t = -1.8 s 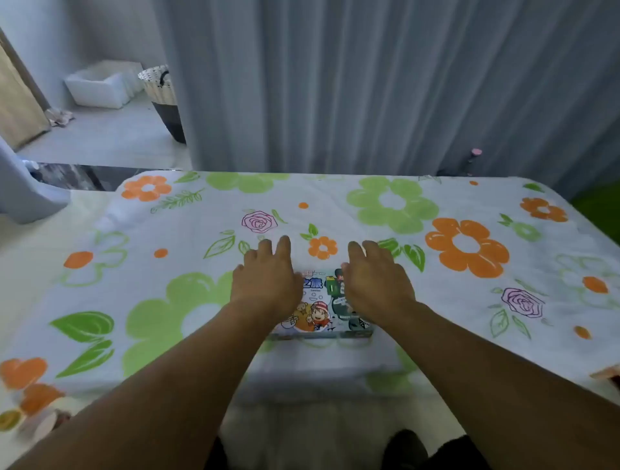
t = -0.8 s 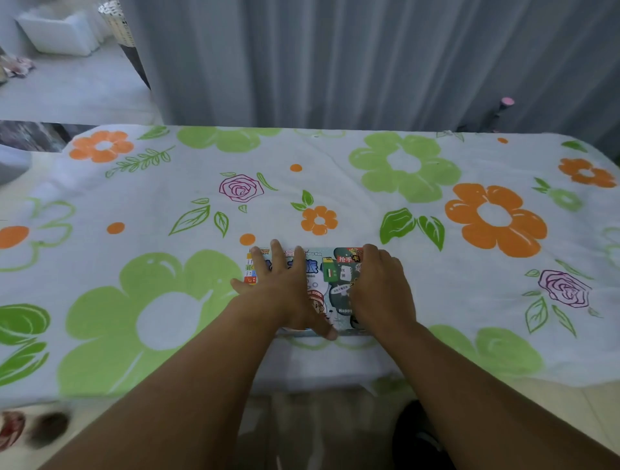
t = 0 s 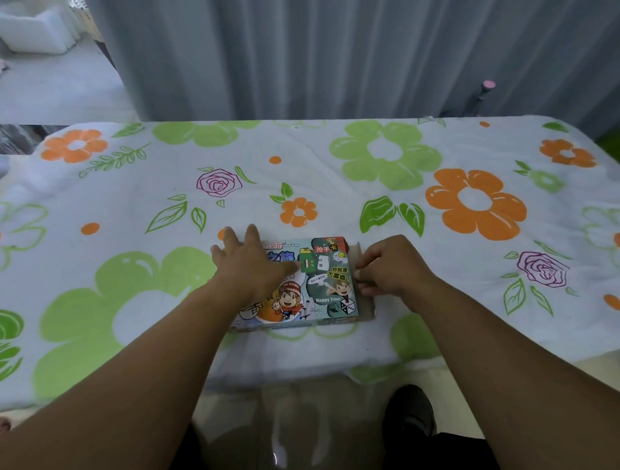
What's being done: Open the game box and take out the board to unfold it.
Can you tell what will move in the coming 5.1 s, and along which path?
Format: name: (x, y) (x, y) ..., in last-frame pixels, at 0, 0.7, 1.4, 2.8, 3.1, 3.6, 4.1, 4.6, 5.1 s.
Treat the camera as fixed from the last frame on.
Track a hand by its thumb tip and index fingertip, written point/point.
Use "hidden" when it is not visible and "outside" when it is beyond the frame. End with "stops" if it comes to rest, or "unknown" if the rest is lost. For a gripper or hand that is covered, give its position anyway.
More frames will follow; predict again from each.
cartoon cardboard game box: (291, 282) (289, 281) (288, 272) (292, 270) (294, 265) (292, 266) (284, 277) (298, 305) (299, 308)
blue plastic tray: hidden hidden hidden (382, 265) (393, 258) (432, 249) (365, 240) (306, 254) (298, 263)
folding paper game board: hidden hidden hidden (374, 260) (390, 255) (436, 245) (371, 233) (313, 246) (305, 254)
larger clear plastic bag: hidden hidden hidden hidden hidden (378, 253) (311, 250) (256, 270) (290, 265)
green and red game pieces: hidden hidden hidden hidden hidden (379, 251) (311, 250) (256, 270) (290, 265)
small clear plastic bag: hidden hidden hidden hidden hidden (379, 229) (311, 224) stops
multicolored game pawns: hidden hidden hidden hidden hidden (378, 229) (310, 224) stops
left hand: (299, 258)/(248, 222) (289, 259)/(244, 230) (278, 251)/(237, 225) (252, 240)/(245, 251) (253, 238)/(252, 248) (250, 239)/(250, 249) (243, 252)/(239, 253) (243, 237)/(244, 247) (241, 251)/(241, 263)
right hand: (363, 275)/(361, 273) (343, 265)/(350, 270) (339, 268)/(340, 273) (369, 274)/(365, 266) (402, 267)/(397, 259) (467, 261)/(455, 250) (401, 246)/(395, 237) (341, 257)/(345, 249) (329, 262)/(339, 260)

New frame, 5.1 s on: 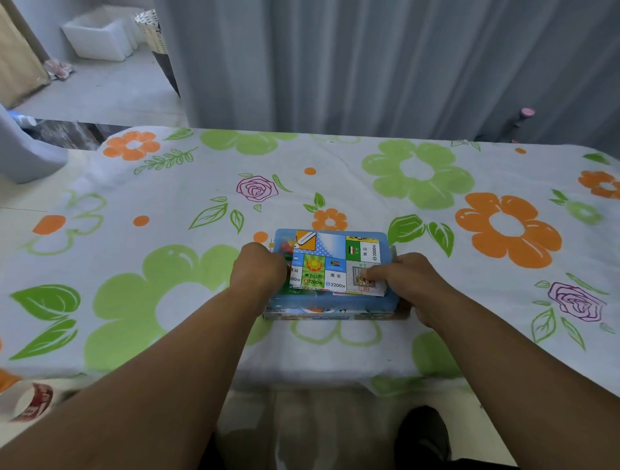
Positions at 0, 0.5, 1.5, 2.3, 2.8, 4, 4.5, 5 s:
cartoon cardboard game box: (327, 313) (410, 300) (491, 303) (490, 294) stops
blue plastic tray: (332, 269) (403, 258) (472, 266) (471, 254) stops
folding paper game board: (336, 263) (405, 248) (474, 253) (479, 239) (478, 213) (312, 234) (319, 219) (317, 216)
larger clear plastic bag: (322, 271) (352, 269) hidden hidden (445, 255) stops
green and red game pieces: (321, 271) (352, 269) hidden hidden (442, 257) stops
small clear plastic bag: (349, 234) (351, 234) (421, 240) hidden hidden (429, 230) stops
multicolored game pawns: (346, 234) (348, 234) (414, 241) hidden hidden (426, 230) stops
left hand: (276, 254)/(275, 265) (344, 249)/(343, 255) (436, 251)/(427, 249) (453, 249)/(448, 243) (434, 230)/(437, 227) (274, 231)/(277, 202) (281, 216)/(243, 229) (281, 228)/(243, 200)
right hand: (360, 272)/(369, 271) (428, 255)/(446, 258) (500, 253)/(506, 250) (507, 240)/(512, 229) (515, 222)/(527, 203) (339, 216)/(332, 214) (339, 215)/(345, 203) (331, 210)/(340, 201)

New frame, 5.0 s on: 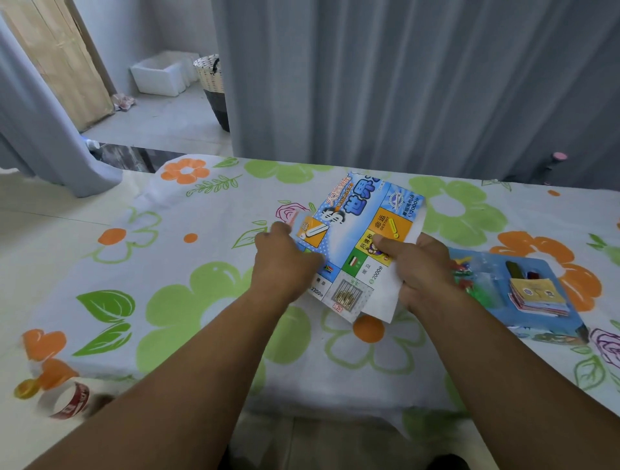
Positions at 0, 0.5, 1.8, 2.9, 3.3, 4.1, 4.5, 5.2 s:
folding paper game board: (356, 244) (348, 237) (327, 213) (318, 263) (317, 272) (313, 297) (311, 298) (306, 295)
left hand: (323, 254)/(289, 225) (373, 263)/(347, 214) (256, 232)/(278, 200) (295, 298)/(301, 274) (297, 325)/(305, 298) (312, 358)/(301, 307) (322, 359)/(311, 309) (312, 356)/(305, 306)
right hand: (370, 240)/(378, 232) (356, 226)/(353, 226) (374, 246)/(369, 229) (357, 308)/(362, 304) (338, 324)/(350, 301) (341, 360)/(356, 328) (338, 355)/(363, 314) (334, 352)/(358, 312)

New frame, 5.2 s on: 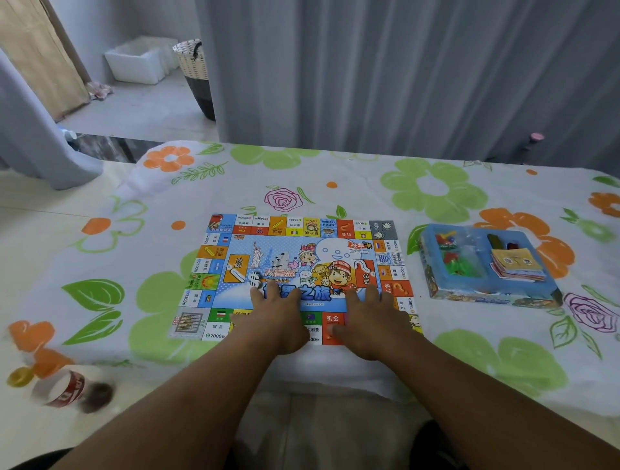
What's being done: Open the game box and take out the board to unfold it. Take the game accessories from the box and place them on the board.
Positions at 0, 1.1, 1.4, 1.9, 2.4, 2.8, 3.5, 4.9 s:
larger clear plastic bag: (462, 263) (462, 263) (462, 263) (462, 263) (468, 253) (399, 234) (302, 245) (252, 247)
green and red game pieces: (458, 265) (458, 265) (458, 265) (458, 265) (469, 260) (397, 243) (290, 254) (260, 254)
left hand: (306, 330)/(298, 283) (390, 337)/(386, 288) (393, 340)/(386, 296) (409, 320)/(400, 287) (409, 324)/(402, 288) (425, 279)/(382, 218) (287, 268)/(284, 245) (223, 248)/(222, 211)
right hand: (328, 325)/(349, 288) (427, 331)/(442, 307) (459, 283)/(467, 283) (471, 263)/(488, 262) (495, 233)/(488, 239) (421, 221)/(421, 217) (314, 234)/(309, 226) (269, 252)/(271, 252)

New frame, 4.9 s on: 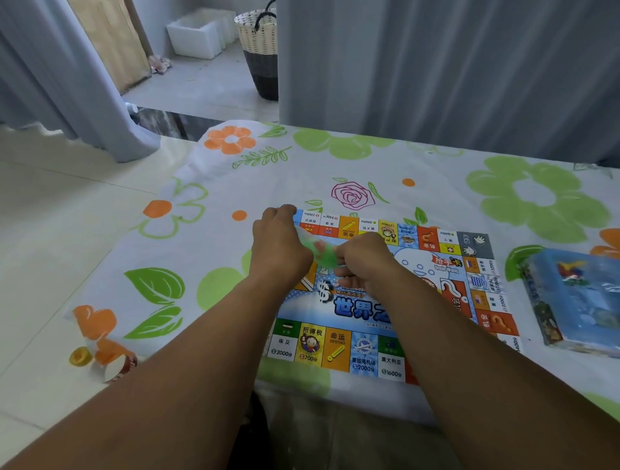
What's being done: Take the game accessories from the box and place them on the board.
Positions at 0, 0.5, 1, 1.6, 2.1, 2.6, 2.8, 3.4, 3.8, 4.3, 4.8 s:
larger clear plastic bag: (319, 248) (324, 244) (323, 228) (406, 242) (501, 261) (583, 275) (578, 275) (587, 278) (604, 286) (614, 299) (609, 308)
small clear plastic bag: (575, 272) (575, 272) (575, 272) (575, 272) hidden hidden hidden outside outside outside outside
multicolored game pawns: (573, 272) (573, 272) (573, 272) (573, 272) hidden hidden hidden outside outside stops
left hand: (291, 250)/(292, 207) (292, 237)/(311, 184) (291, 232)/(308, 176) (378, 220)/(380, 228) (465, 241)/(459, 232) (513, 264)/(525, 253) (528, 273)/(525, 251) (543, 286)/(533, 255) (554, 268)/(556, 225) (595, 277)/(593, 269) (569, 293)/(590, 280)
right hand: (338, 257)/(340, 257) (348, 259)/(341, 257) (353, 242)/(346, 249) (431, 237)/(431, 239) (526, 265)/(532, 268) outside (616, 261)/outside outside outside outside outside

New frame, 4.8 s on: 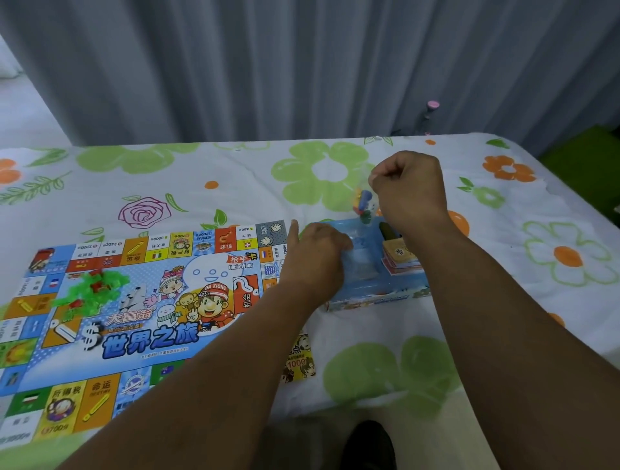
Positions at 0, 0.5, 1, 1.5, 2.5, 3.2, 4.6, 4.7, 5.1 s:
small clear plastic bag: (366, 196) (300, 227) (220, 314) (220, 324) (224, 329) (210, 300) (337, 259) (341, 257) (359, 260)
multicolored game pawns: (363, 204) (299, 232) hidden hidden (247, 329) (268, 341) (268, 341) (268, 341) hidden
left hand: (334, 260)/(349, 243) (330, 248)/(301, 209) (209, 342)/(213, 306) (189, 345)/(212, 321) (215, 339)/(227, 302) (180, 320)/(199, 280) (302, 255)/(302, 230) (317, 264)/(319, 233) (342, 275)/(350, 254)
right hand: (384, 181)/(371, 182) (303, 210)/(305, 210) (239, 308)/(247, 318) (245, 350)/(237, 317) (222, 363)/(225, 337) (213, 335)/(222, 289) (371, 248)/(376, 241) (362, 254)/(372, 250) (371, 251)/(370, 253)

